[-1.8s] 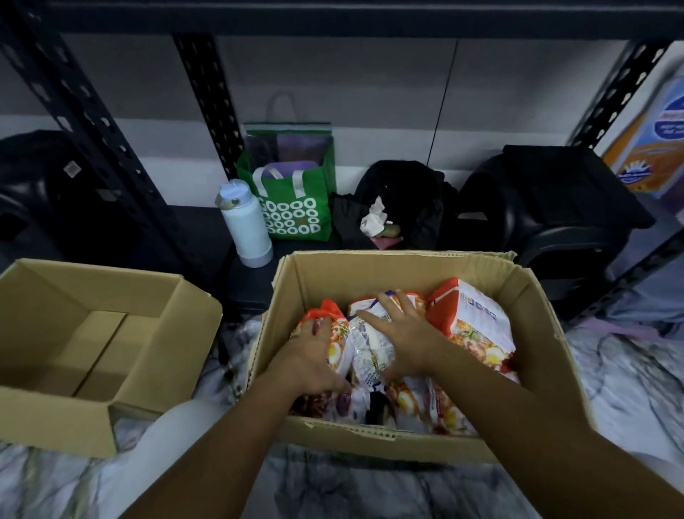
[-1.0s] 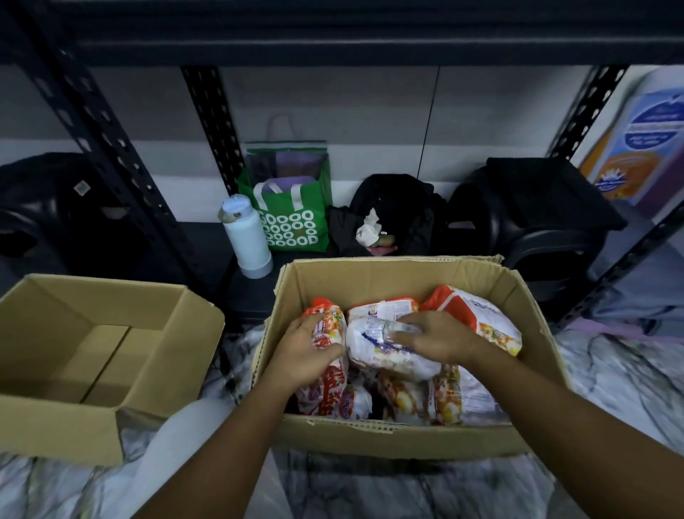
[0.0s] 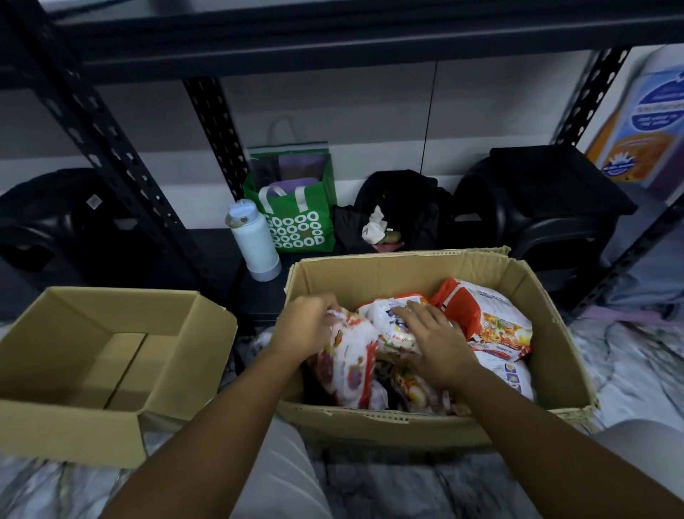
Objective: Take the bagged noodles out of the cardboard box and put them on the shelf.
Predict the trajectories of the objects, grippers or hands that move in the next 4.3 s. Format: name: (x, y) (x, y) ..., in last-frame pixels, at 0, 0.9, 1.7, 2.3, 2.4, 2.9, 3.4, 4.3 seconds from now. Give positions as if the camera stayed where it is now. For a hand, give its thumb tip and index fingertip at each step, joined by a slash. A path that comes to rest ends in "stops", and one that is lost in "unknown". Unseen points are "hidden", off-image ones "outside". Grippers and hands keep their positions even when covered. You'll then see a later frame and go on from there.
red and white noodle pack: (345, 358) (354, 366) (374, 373) (378, 374) (378, 375) (378, 374) (367, 372) outside
white noodle pack: (393, 330) (399, 325) (400, 325) (405, 331) (404, 331) (402, 332) (410, 331) outside
left hand: (333, 316)/(331, 316) (367, 368)/(361, 319) (374, 385)/(360, 335) (390, 401)/(378, 331) (386, 406)/(376, 333) (376, 405)/(371, 329) (365, 392)/(376, 325) (334, 0)/outside
right hand: (400, 353)/(396, 303) (407, 338)/(417, 295) (406, 339)/(415, 294) (386, 339)/(375, 288) (385, 340)/(376, 287) (391, 341)/(379, 293) (399, 342)/(395, 298) outside

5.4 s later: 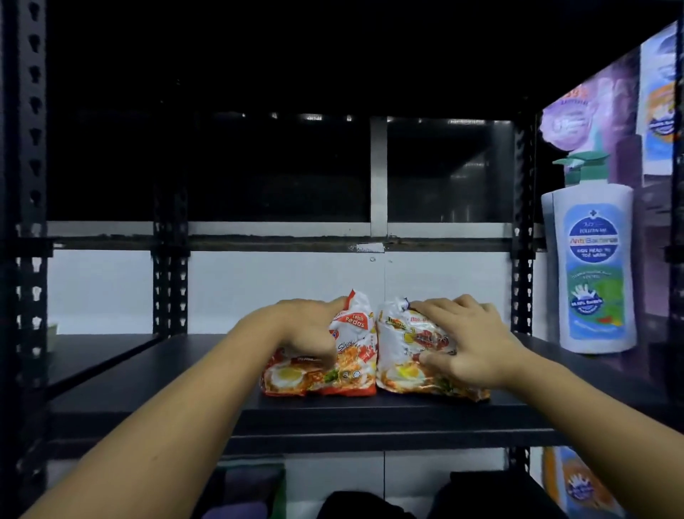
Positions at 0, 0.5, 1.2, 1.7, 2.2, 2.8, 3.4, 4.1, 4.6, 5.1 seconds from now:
red and white noodle pack: (323, 351) (322, 346) (324, 342) (326, 342) (284, 341) (223, 328) (225, 315) (222, 309) (217, 310) (216, 313)
white noodle pack: (425, 351) (423, 344) (433, 331) stops
left hand: (334, 363)/(351, 298) (362, 355)/(335, 300) (360, 357)/(333, 305) (358, 356)/(331, 303) (307, 354)/(284, 303) (241, 345)/(222, 297) (242, 332)/(225, 288) (257, 338)/(249, 288) (243, 341)/(243, 284) (244, 347)/(240, 289)
right hand: (422, 351)/(410, 298) (407, 359)/(419, 297) (424, 343)/(430, 300) (377, 384)/(383, 375) (379, 391)/(369, 373) (256, 382)/(278, 363) (244, 376)/(266, 356) stops

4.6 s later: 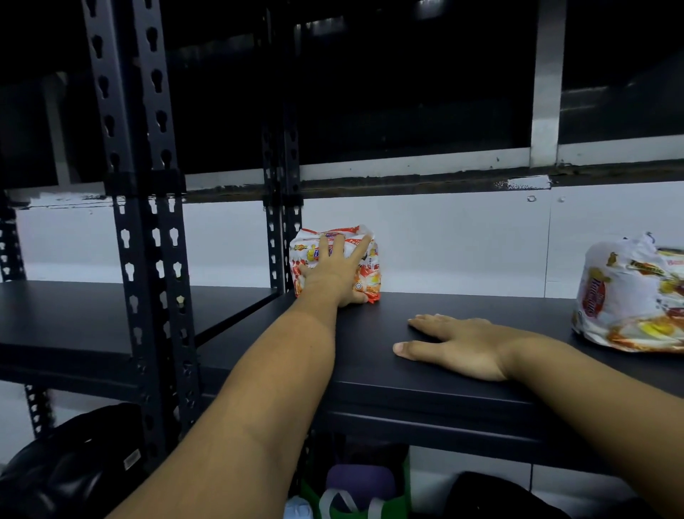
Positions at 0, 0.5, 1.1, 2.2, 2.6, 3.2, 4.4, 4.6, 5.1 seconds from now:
white noodle pack: (637, 295) (637, 295) (637, 295) (637, 295) (638, 292) (671, 297) outside outside outside
left hand: (369, 299)/(366, 233) (372, 307)/(364, 238) (423, 344)/(414, 352) (641, 376)/(600, 351) (639, 373)/(600, 344) (648, 375)/(605, 349) outside outside outside
right hand: (396, 344)/(405, 318) (395, 342)/(405, 317) (432, 334)/(446, 348) outside/(667, 374) (664, 328)/outside outside outside outside outside

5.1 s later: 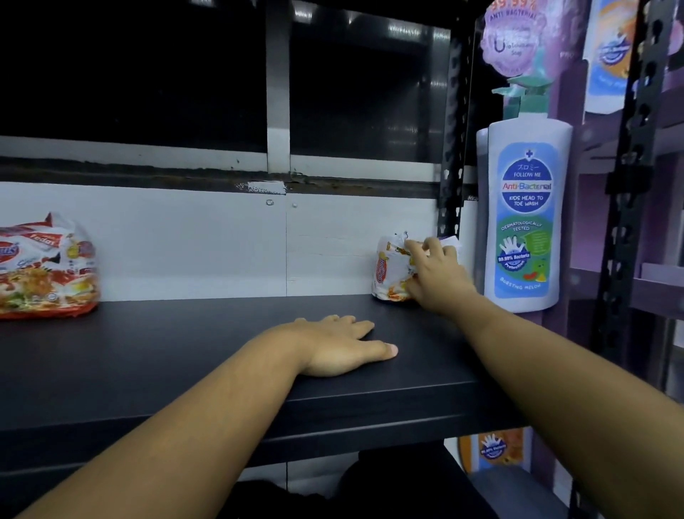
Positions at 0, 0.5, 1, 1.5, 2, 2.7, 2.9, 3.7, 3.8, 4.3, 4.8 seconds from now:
left hand: (395, 346)/(375, 322) (395, 345)/(374, 322) (397, 344)/(376, 322) (397, 345)/(375, 322) (384, 358)/(368, 368) outside outside outside outside outside outside
right hand: (412, 285)/(409, 247) (398, 297)/(394, 258) (399, 297)/(395, 261) (398, 343)/(398, 332) (410, 349)/(398, 336) outside outside outside outside outside outside

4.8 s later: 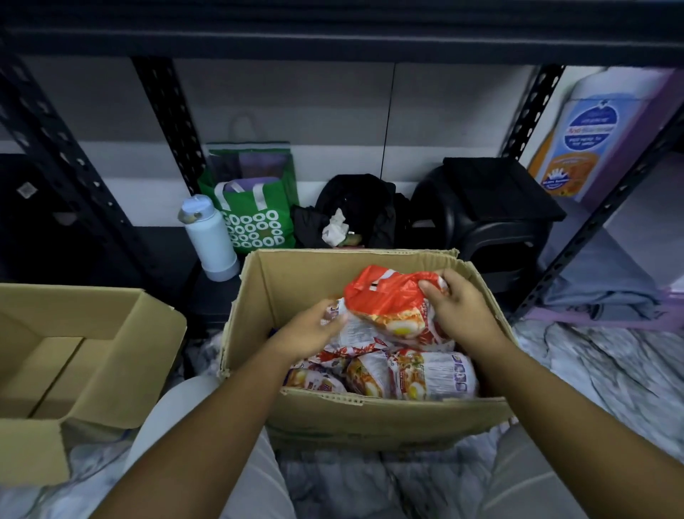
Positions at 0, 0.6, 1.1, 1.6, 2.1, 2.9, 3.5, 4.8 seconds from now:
red and white noodle pack: (393, 304) (380, 321) (359, 334) (354, 358) (337, 358) (335, 360) (304, 358) (305, 363)
white noodle pack with purple top: hidden hidden (429, 327) (429, 327) (426, 324) (427, 303) (355, 345) (358, 342)
left hand: (348, 312)/(343, 302) (349, 326)/(348, 336) (337, 336)/(342, 268) (341, 393)/(361, 315) (351, 379)/(339, 314) (347, 381)/(331, 321) (318, 361)/(298, 326) (321, 388)/(317, 315)
right hand: (423, 280)/(420, 285) (412, 290)/(428, 280) (370, 355)/(368, 284) (399, 379)/(401, 343) (420, 330)/(442, 328) (449, 304)/(451, 303) (403, 328)/(387, 302) (356, 357)/(346, 307)

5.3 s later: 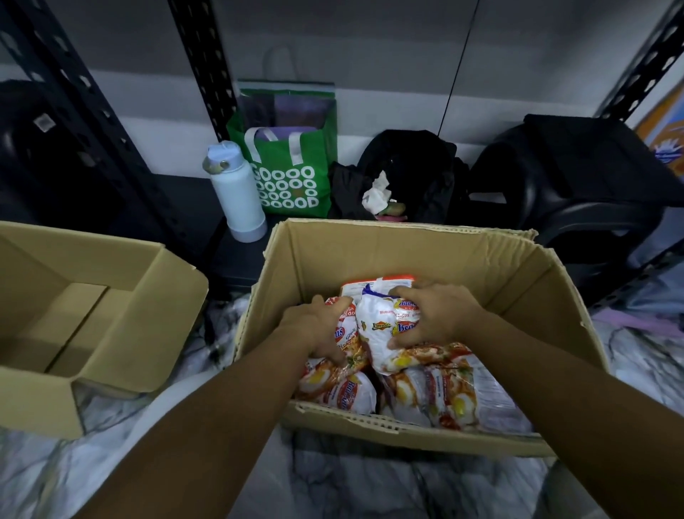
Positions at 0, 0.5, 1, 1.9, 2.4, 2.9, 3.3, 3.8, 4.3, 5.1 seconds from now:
red and white noodle pack: (329, 348) (321, 306) hidden outside outside outside outside outside outside outside
white noodle pack with purple top: (401, 332) (463, 281) outside outside outside outside outside outside outside outside
left hand: (349, 364)/(351, 294) (348, 324)/(356, 236) outside outside outside outside outside outside outside outside
right hand: (386, 344)/(389, 290) (443, 298)/(449, 222) outside outside outside outside outside outside outside outside

